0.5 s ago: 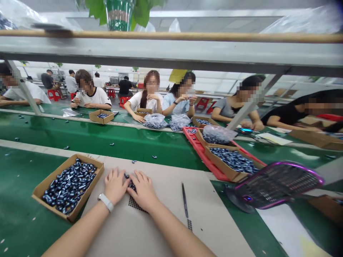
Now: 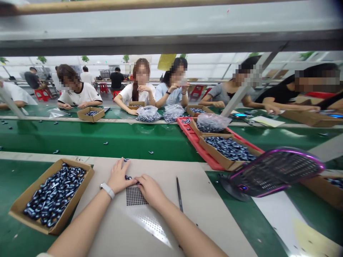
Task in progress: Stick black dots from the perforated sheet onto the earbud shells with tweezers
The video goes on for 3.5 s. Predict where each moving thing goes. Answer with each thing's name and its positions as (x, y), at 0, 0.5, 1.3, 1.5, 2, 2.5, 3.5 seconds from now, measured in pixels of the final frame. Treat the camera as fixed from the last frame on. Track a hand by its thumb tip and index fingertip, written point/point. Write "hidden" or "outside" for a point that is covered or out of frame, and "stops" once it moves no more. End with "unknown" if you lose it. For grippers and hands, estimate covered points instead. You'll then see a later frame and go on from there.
dark blue earbud shell: hidden hidden (156, 181) (143, 183) (140, 177) (144, 177) (158, 167)
left hand: (135, 181)/(129, 162) (128, 170)/(122, 162) (129, 181)/(134, 169) (134, 181)/(138, 172) (133, 176)/(138, 175) (138, 181)/(141, 177) (134, 172)/(134, 174)
right hand: (139, 185)/(134, 181) (127, 160)/(128, 157) (156, 179)/(153, 176) (145, 186)/(144, 184) (142, 180)/(141, 181) (147, 181)/(145, 180) (154, 165)/(155, 165)

